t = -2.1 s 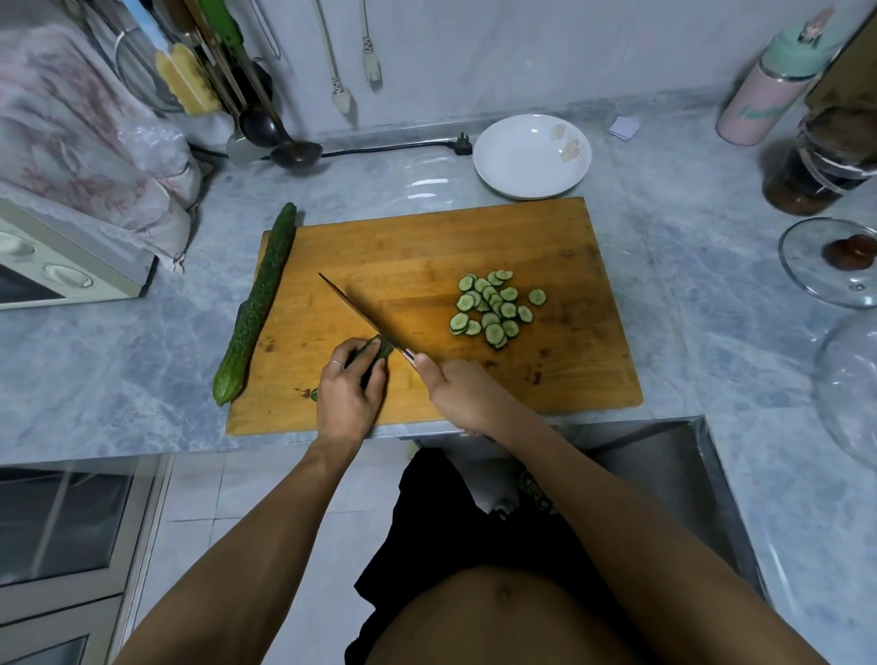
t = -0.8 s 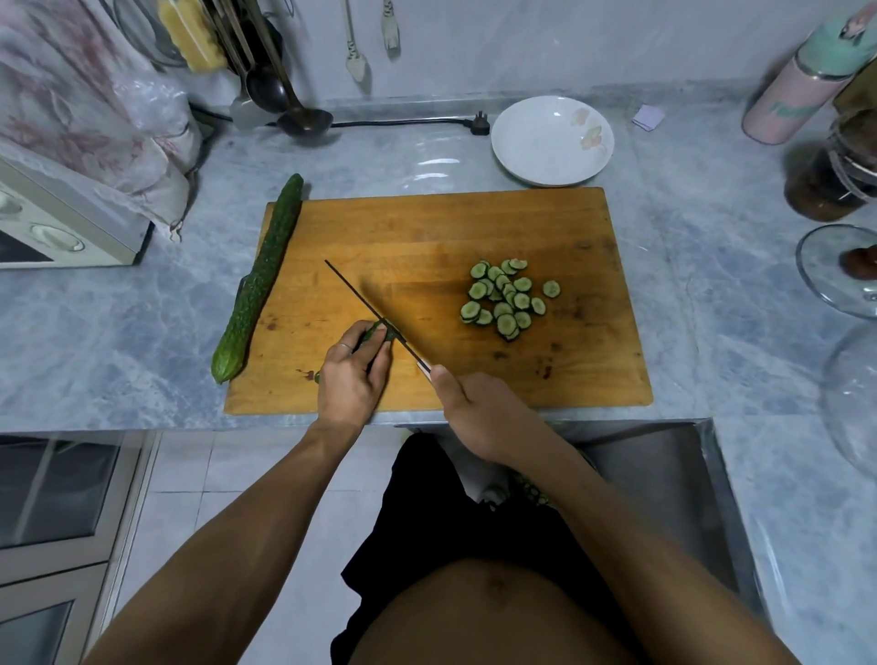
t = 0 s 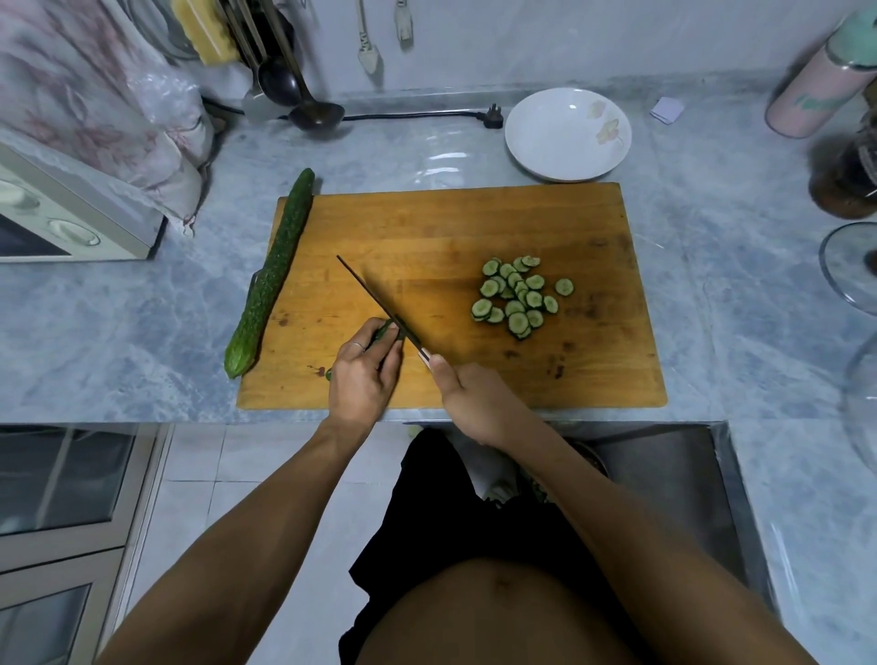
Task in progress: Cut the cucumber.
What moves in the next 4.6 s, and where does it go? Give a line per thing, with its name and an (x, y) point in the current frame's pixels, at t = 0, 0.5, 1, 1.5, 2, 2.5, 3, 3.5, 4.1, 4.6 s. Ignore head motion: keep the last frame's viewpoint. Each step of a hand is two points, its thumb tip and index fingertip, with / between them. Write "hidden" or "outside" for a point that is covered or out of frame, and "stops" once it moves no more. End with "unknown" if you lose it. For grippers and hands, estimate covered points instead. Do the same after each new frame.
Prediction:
kitchen cleaver with patterned blade: (393, 319) (396, 321) (392, 323) (390, 316) (419, 300) (498, 303) (526, 327) (475, 290) (437, 294) (410, 310)
short cut cucumber piece: (367, 348) (367, 346) (367, 349) (368, 348) (370, 347) (368, 351) (368, 351) (370, 350) (389, 339) (383, 341)
left hand: (394, 344)/(395, 333) (395, 341)/(393, 330) (395, 343)/(394, 334) (396, 342)/(394, 334) (393, 343)/(391, 327) (485, 331)/(503, 324) (493, 316)/(521, 305) (397, 352)/(381, 322) (412, 337)/(411, 318) (411, 332)/(416, 319)
right hand: (432, 351)/(452, 407) (442, 358)/(466, 418) (436, 360)/(460, 421) (431, 347)/(455, 403) (460, 329)/(483, 386) (531, 341)/(569, 351) (548, 364)/(584, 370) (508, 361)/(531, 397) (469, 328)/(486, 386) (449, 355)/(463, 413)

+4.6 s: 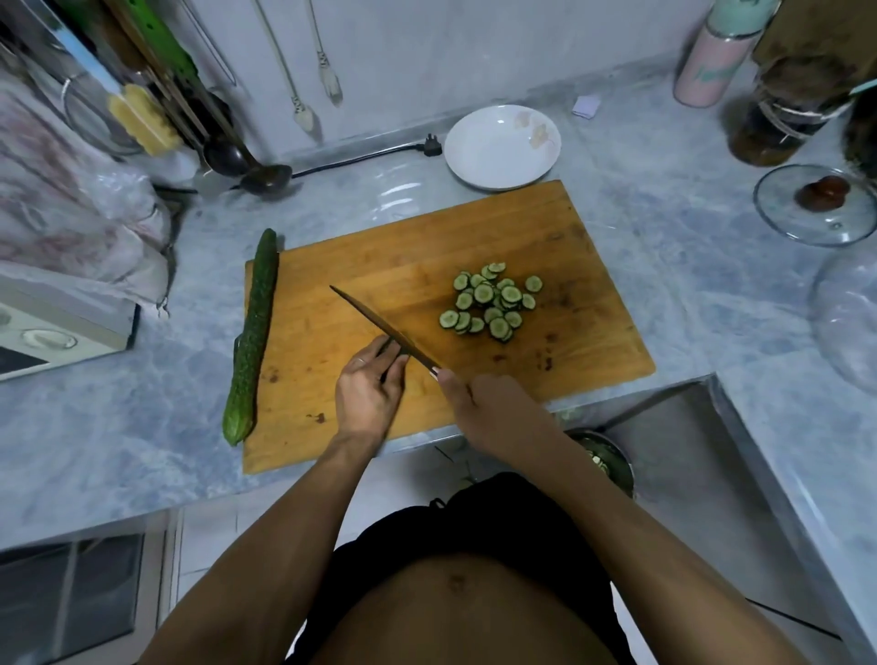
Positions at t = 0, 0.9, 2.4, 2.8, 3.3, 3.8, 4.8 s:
kitchen cleaver with patterned blade: (393, 336) (385, 328) (376, 320) (380, 323) (399, 328) (391, 317) (402, 326)
right hand: (439, 370)/(466, 422) (427, 348)/(444, 400) (424, 332)/(458, 376) (425, 332)/(465, 374) (453, 336)/(507, 371) (437, 319)/(491, 353) (453, 330)/(509, 359)

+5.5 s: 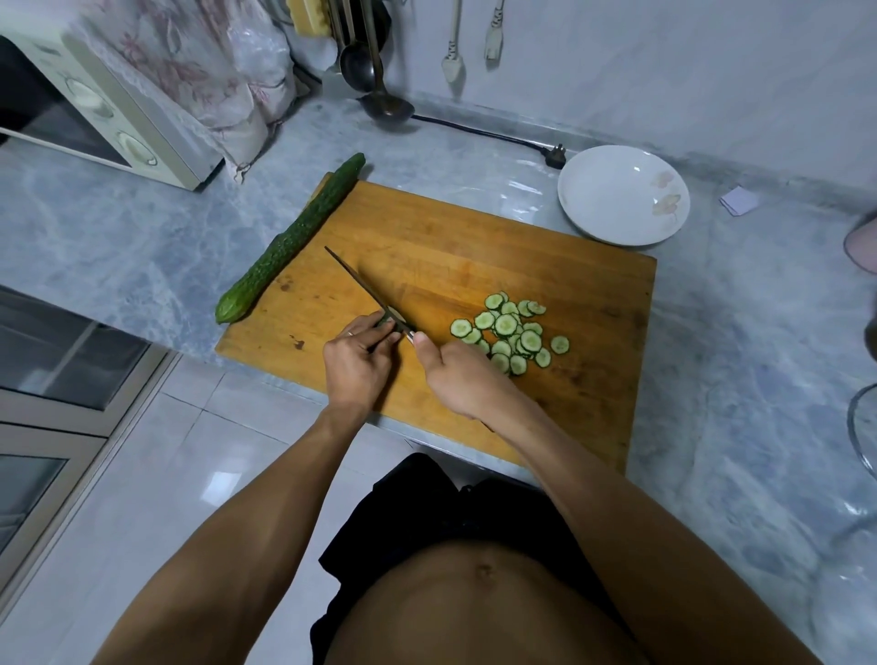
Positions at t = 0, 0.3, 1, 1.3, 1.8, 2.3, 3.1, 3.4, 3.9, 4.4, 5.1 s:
kitchen cleaver with patterned blade: (378, 300) (381, 298) (384, 320) (376, 307) (387, 298) (461, 321) (505, 359) (484, 359) (435, 305) (386, 328) (383, 323)
left hand: (390, 339)/(392, 327) (392, 336)/(389, 321) (385, 336)/(389, 324) (384, 340)/(389, 326) (386, 334)/(387, 319) (457, 343)/(445, 338) (463, 321)/(489, 324) (455, 317)/(493, 294) (382, 339)/(382, 317) stops
right hand: (416, 328)/(441, 385) (420, 329)/(445, 385) (429, 354)/(456, 416) (412, 340)/(430, 401) (427, 331)/(442, 389) (507, 378)/(537, 384) (522, 404)/(549, 400) (502, 403)/(529, 397) (478, 352)/(499, 402) (435, 367)/(462, 417) (428, 365)/(446, 421)

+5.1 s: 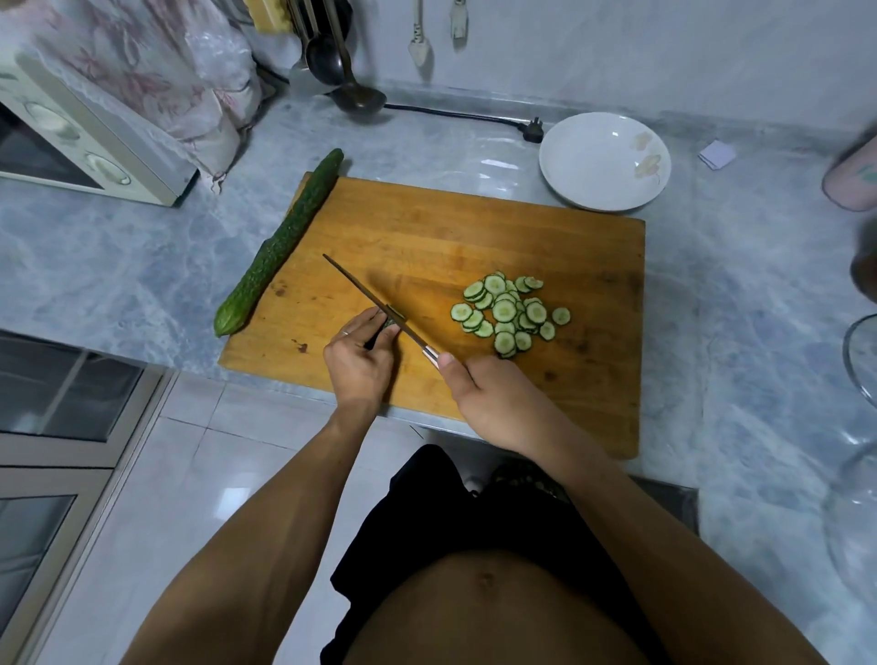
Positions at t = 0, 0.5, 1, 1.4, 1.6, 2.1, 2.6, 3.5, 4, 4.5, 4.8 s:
kitchen cleaver with patterned blade: (389, 314) (382, 301) (383, 299) (391, 318) (390, 319) (387, 308) (377, 293) (383, 311) (381, 307) (372, 293) (387, 302)
right hand: (439, 350)/(464, 402) (427, 329)/(450, 378) (425, 335)/(442, 388) (438, 354)/(463, 414) (439, 359)/(470, 414) (434, 342)/(457, 399) (419, 321)/(437, 375) (434, 346)/(457, 407) (429, 343)/(453, 400) (416, 325)/(430, 382) (438, 336)/(448, 395)

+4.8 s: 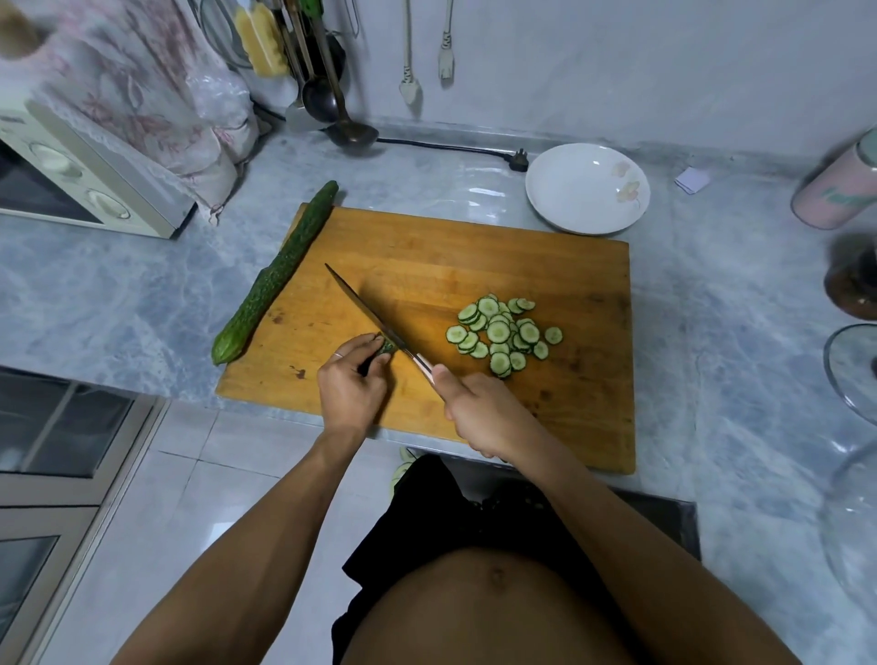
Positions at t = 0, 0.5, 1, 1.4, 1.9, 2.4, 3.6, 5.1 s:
kitchen cleaver with patterned blade: (385, 326) (382, 339) (379, 321) (401, 325) (394, 348) (376, 333) stops
left hand: (382, 357)/(379, 342) (378, 359)/(379, 344) (380, 360)/(379, 343) (379, 358)/(380, 346) (379, 362)/(380, 349) (370, 372)/(381, 351) (374, 366)/(378, 352) (369, 372)/(374, 354)
right hand: (436, 358)/(447, 416) (433, 371)/(458, 431) (424, 348)/(437, 401) (452, 358)/(464, 415) (445, 378)/(473, 438) (423, 361)/(448, 415) (423, 368)/(455, 423) (427, 366)/(452, 424)

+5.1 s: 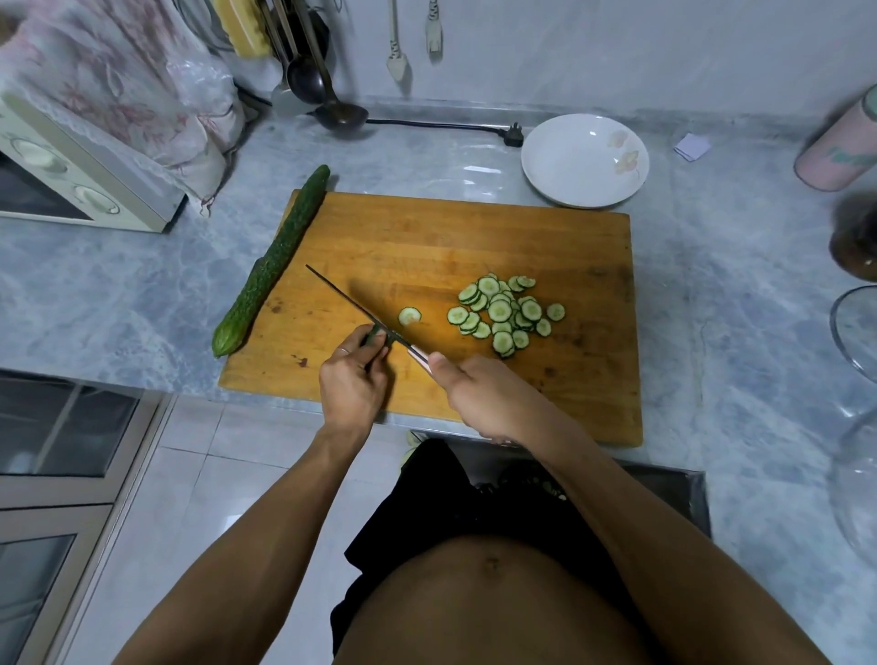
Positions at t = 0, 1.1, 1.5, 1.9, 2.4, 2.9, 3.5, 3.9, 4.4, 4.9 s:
kitchen cleaver with patterned blade: (377, 322) (377, 331) (367, 322) (378, 309) (379, 333) (374, 333) (378, 324) (373, 332) (363, 318) (392, 306)
right hand: (429, 347)/(458, 403) (430, 357)/(451, 418) (415, 347)/(439, 408) (422, 338)/(438, 394) (431, 363)/(438, 416) (423, 363)/(447, 425) (429, 356)/(447, 418) (421, 364)/(446, 424) (407, 351)/(424, 407) (439, 338)/(448, 402)

